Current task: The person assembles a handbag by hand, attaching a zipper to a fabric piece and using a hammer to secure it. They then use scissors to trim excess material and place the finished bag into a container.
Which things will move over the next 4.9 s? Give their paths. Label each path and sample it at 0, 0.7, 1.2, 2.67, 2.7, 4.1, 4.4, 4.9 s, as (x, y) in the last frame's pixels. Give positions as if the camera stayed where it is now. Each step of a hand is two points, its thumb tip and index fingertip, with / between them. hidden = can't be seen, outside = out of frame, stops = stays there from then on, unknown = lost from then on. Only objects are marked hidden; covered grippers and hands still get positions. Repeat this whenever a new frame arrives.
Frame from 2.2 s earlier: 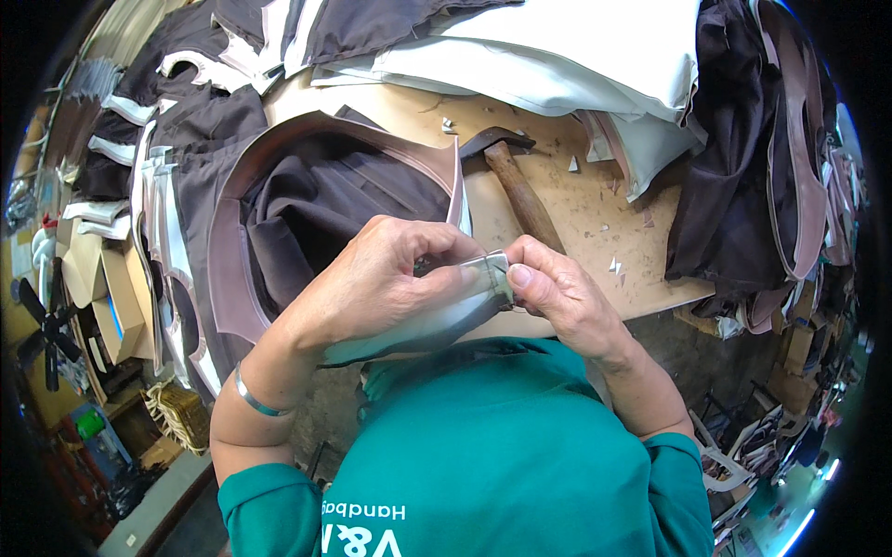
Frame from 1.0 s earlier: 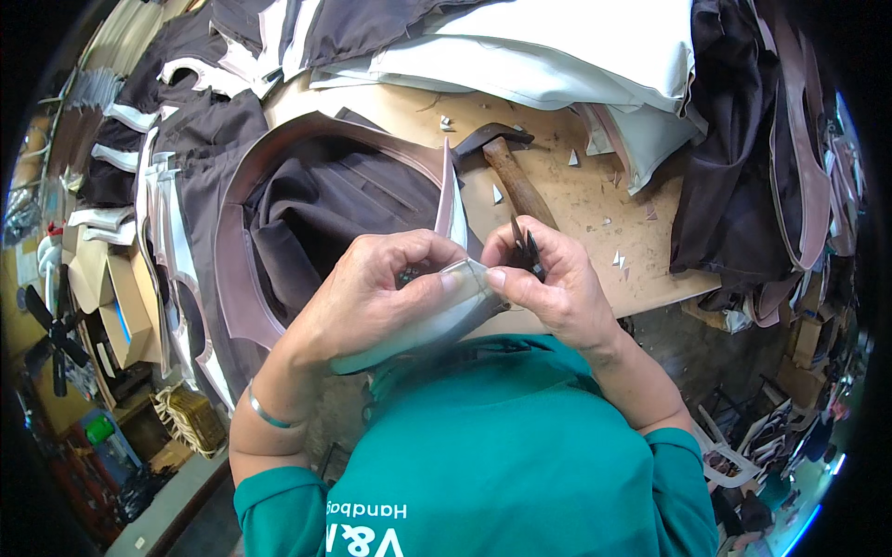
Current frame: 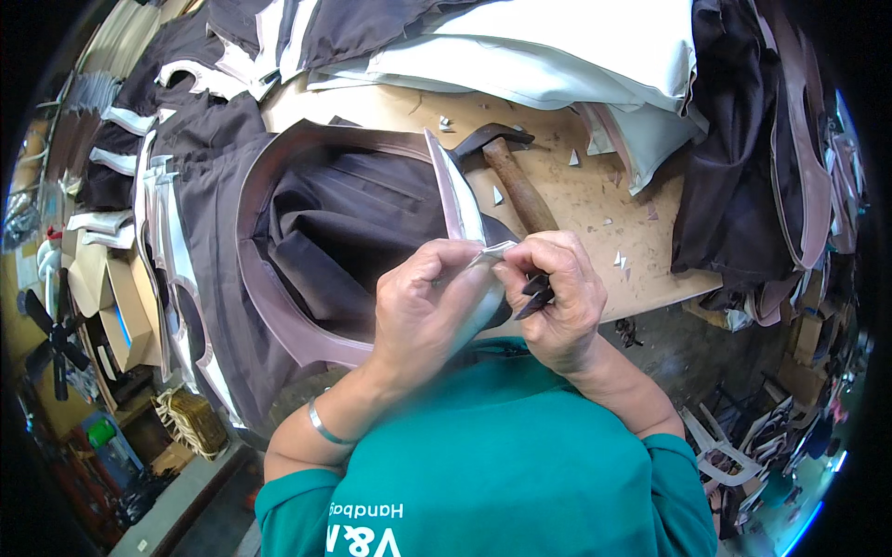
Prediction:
black thread snips: (537, 292) (512, 298) (551, 270) (525, 267) (525, 267) (519, 265) (584, 236) (517, 357)
left hand: (480, 273)/(482, 256) (475, 270)/(477, 254) (465, 260)/(473, 247) (477, 268)/(486, 254) (478, 269)/(487, 254) (479, 272)/(489, 260) (475, 282)/(480, 267) (475, 339)/(477, 336)
right hand: (499, 284)/(513, 250) (500, 274)/(504, 257) (517, 296)/(534, 231) (517, 282)/(527, 245) (517, 281)/(526, 245) (511, 277)/(518, 257) (560, 251)/(565, 221) (516, 335)/(516, 327)

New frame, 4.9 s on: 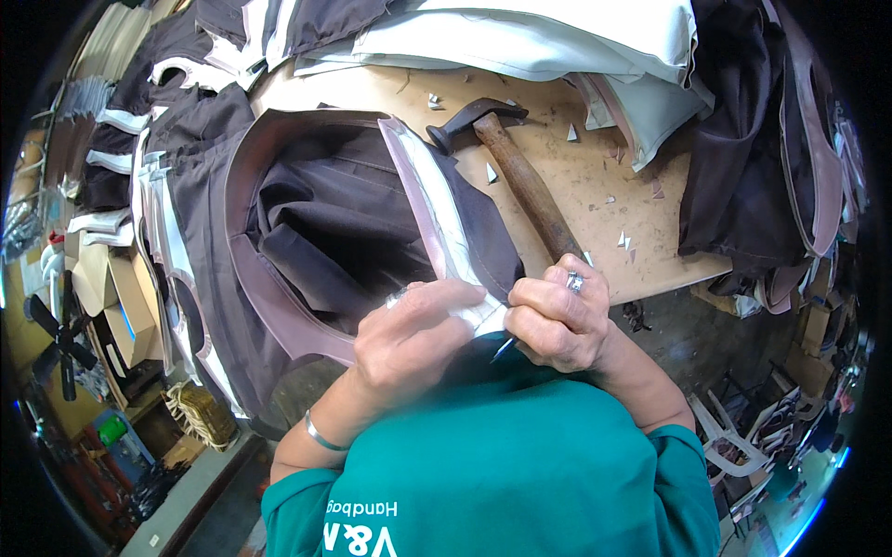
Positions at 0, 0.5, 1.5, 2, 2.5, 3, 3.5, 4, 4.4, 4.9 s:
dark brown bag lining with pink leather trim: (351, 226) (350, 216) (324, 284) (332, 287) (343, 278) (346, 272) (347, 273) (354, 277) stops
black thread snips: (507, 345) (550, 303) (618, 225) stops
left hand: (467, 325)/(467, 321) (407, 294)/(382, 270) (399, 362)/(403, 335) (425, 383)/(412, 365) (421, 359)/(416, 336) (420, 348)/(418, 337) (425, 353)/(420, 353) (445, 378)/(431, 374) (438, 369)/(434, 368) (453, 365)/(448, 368)
right hand: (510, 320)/(509, 312) (590, 213)/(592, 183) (414, 363)/(400, 312) (428, 353)/(415, 327) (440, 341)/(440, 336) (440, 340)/(440, 328) (427, 337)/(436, 323) (432, 336)/(442, 326) stops

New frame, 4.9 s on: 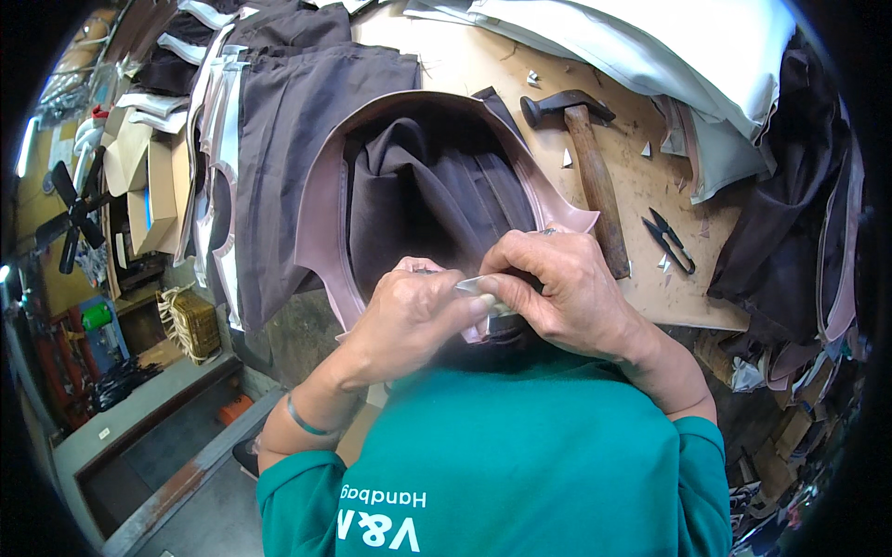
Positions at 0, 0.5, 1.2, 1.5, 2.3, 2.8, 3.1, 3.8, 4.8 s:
dark brown bag lining with pink leather trim: (425, 209) (428, 212) (426, 217) (426, 219) (423, 223) (432, 229) (429, 230) (432, 237) (430, 243)
left hand: (491, 318)/(481, 323) (494, 338)/(487, 322) (447, 321)/(446, 304) (423, 302)/(426, 310) (473, 328)/(463, 326) (465, 326)/(465, 301) (482, 327)/(477, 324) (467, 347)/(473, 338) (455, 359)/(451, 349)
right hand: (485, 286)/(497, 279) (487, 290)/(499, 283) (512, 287)/(507, 271) (512, 290)/(505, 277) (495, 309)/(486, 282) (510, 312)/(496, 304) (502, 320)/(499, 307) (523, 329)/(509, 324) (495, 341)/(505, 340)

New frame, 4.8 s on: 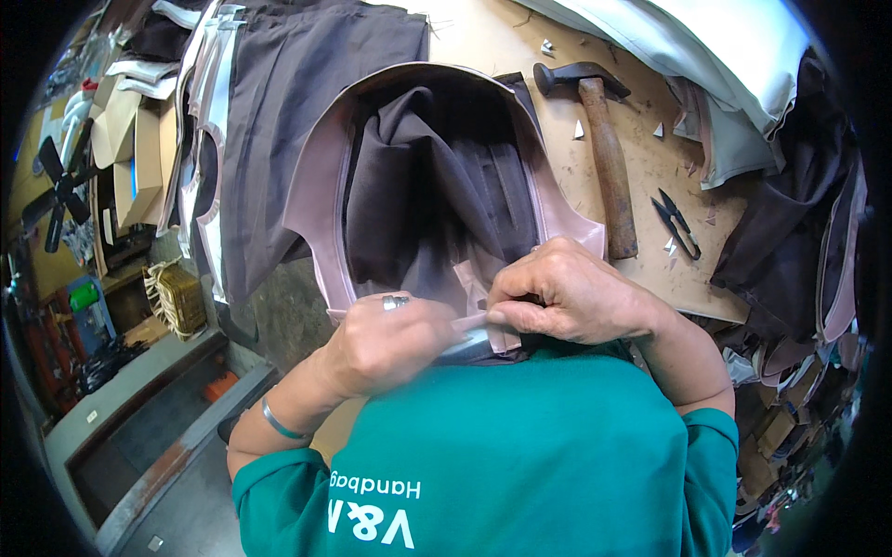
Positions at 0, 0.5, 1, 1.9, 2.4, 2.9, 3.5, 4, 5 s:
dark brown bag lining with pink leather trim: (432, 206) (433, 207) (441, 203) (446, 205) (446, 205) (446, 206) (448, 206) (466, 209) (368, 100)
wooden-handled hammer: (605, 142) (605, 142) (605, 142) (605, 142) (605, 142) (605, 142) (605, 142) (605, 142) (611, 117)
left hand: (456, 334)/(452, 323) (461, 334)/(464, 324) (486, 316)/(488, 315) (488, 331)/(484, 331) (481, 331)/(484, 318) (472, 338)/(469, 330) (467, 332)/(456, 328) (413, 189)/(423, 178) (479, 141)/(470, 125)
right hand: (500, 315)/(509, 316) (499, 320)/(511, 319) (529, 297)/(524, 302) (530, 316)/(536, 309) (510, 322)/(517, 316) (524, 329)/(533, 320) (541, 320)/(541, 307) (482, 367)/(484, 347) (610, 161)/(625, 117)

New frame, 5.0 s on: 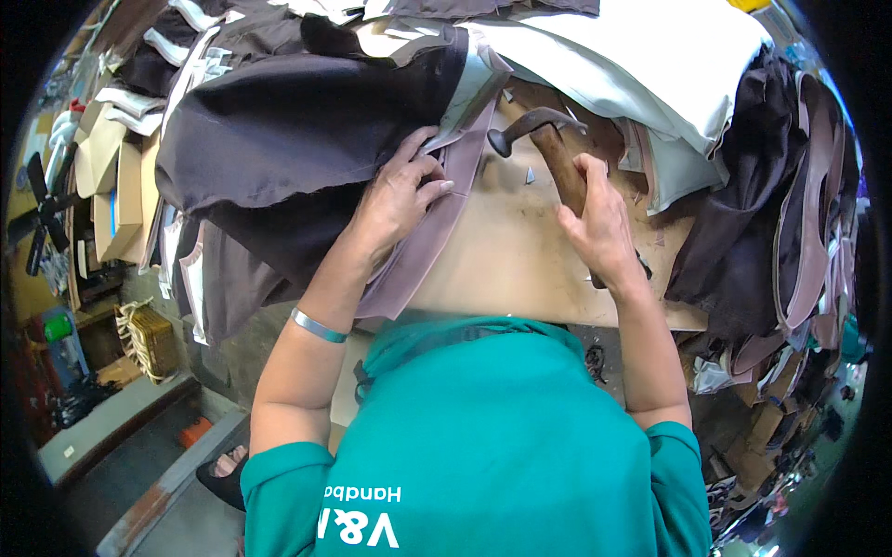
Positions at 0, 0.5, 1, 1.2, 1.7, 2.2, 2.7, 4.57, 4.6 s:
dark brown bag lining with pink leather trim: (341, 153) (335, 161) (339, 165) (341, 165) (339, 171) (349, 137) (98, 248) (758, 162) (764, 168)
wooden-handled hammer: (557, 160) (546, 173) (540, 206) (525, 237) (519, 252) (561, 210) (593, 217) stops
left hand: (441, 189)/(433, 175) (450, 197)/(436, 183) (446, 201)/(443, 185) (442, 194)/(444, 182) (433, 183)/(448, 164) (229, 165)/(247, 89) (67, 355)/(45, 266) (742, 305)/(756, 282) (741, 304)/(755, 281)
right hand: (560, 199)/(572, 158) (554, 211)/(530, 162) (556, 236)/(531, 189) (549, 260)/(511, 220) (536, 274)/(502, 238) (529, 226)/(557, 167) (202, 376)/(158, 279) (819, 204)/(826, 200) (828, 213)/(836, 213)

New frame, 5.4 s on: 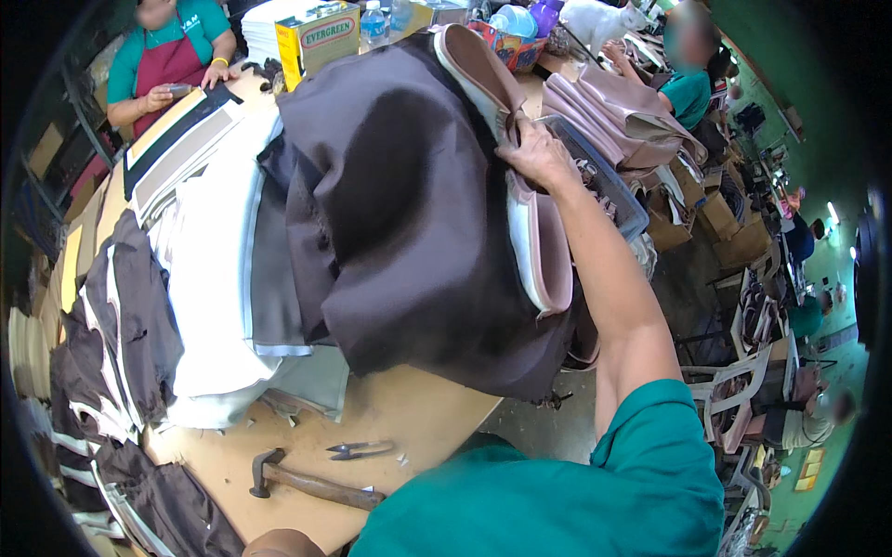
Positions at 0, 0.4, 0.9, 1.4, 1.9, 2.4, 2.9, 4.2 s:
dark brown bag lining with pink leather trim: (411, 223) (391, 224) (404, 225) (382, 223) (376, 237) (383, 230) (365, 219) (347, 234)
pile of dark bag linings with pink trim: (571, 341) (571, 341) (587, 278) (557, 248) (527, 256) (547, 253) (517, 283) (497, 282)
left hand: (355, 514)/(357, 467) (461, 308)/(452, 247) (457, 225)/(431, 213) (449, 241)/(429, 201) (446, 255)/(427, 215) (454, 257)/(429, 220) (472, 252)/(436, 213) (437, 296)/(406, 242)
right hand: (501, 152)/(519, 112) (457, 171)/(458, 147) (575, 200)/(579, 193) (546, 237)/(544, 208) (546, 227)/(572, 206) (558, 209)/(552, 195) (485, 304)/(467, 249) (507, 246)/(490, 240)

